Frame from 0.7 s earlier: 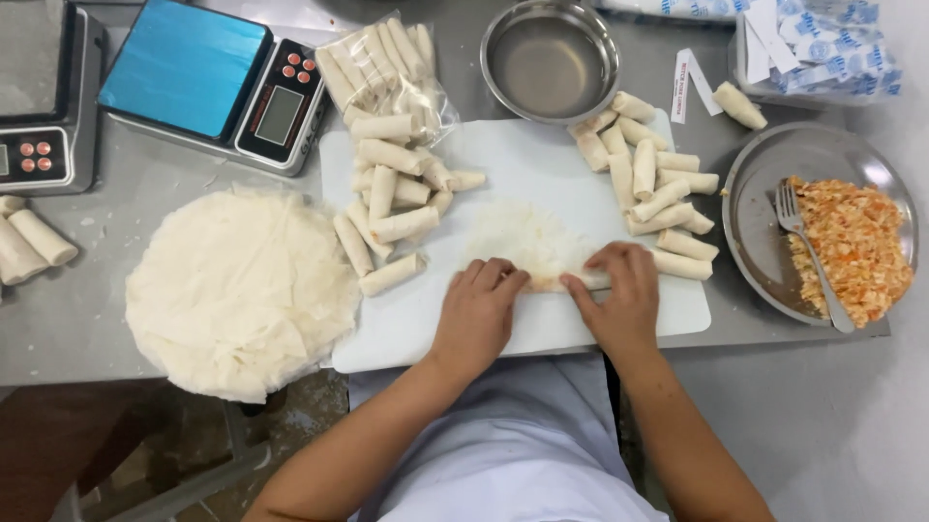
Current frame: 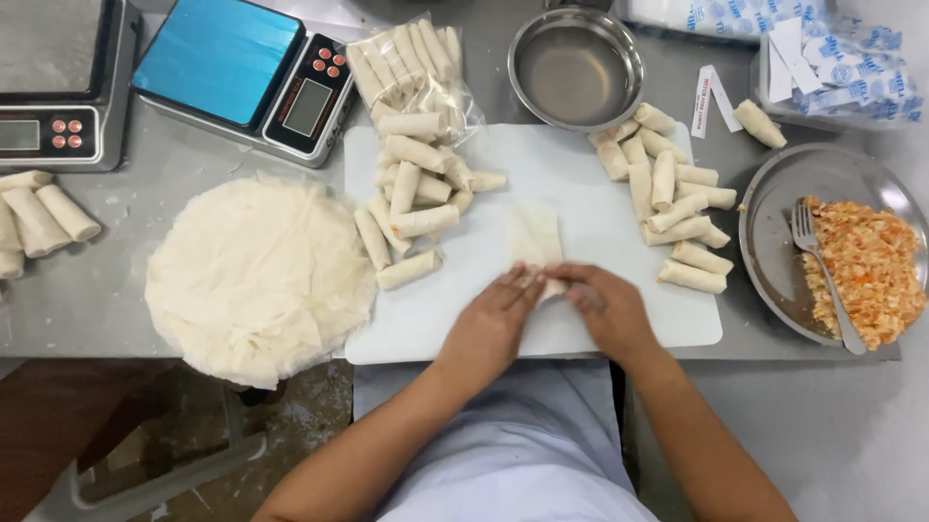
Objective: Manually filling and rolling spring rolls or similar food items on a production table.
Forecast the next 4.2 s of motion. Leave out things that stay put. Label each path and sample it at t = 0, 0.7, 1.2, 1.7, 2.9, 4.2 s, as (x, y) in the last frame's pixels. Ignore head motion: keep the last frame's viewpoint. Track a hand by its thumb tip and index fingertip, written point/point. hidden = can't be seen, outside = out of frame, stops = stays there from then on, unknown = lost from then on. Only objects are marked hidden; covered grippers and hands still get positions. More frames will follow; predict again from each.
spring roll in a thin white wrapper: (539, 261) (544, 267) (547, 275) (546, 260) (544, 249) (395, 169)
left hand: (531, 308)/(547, 278) (545, 338)/(553, 289) (546, 339)/(557, 288) (527, 270)/(540, 268) (514, 269)/(531, 249) (283, 253)/(289, 260)
right hand: (568, 292)/(553, 269) (559, 255)/(546, 214) (528, 264)/(516, 211) (556, 275)/(569, 257) (561, 258)/(557, 249) (382, 203)/(382, 131)

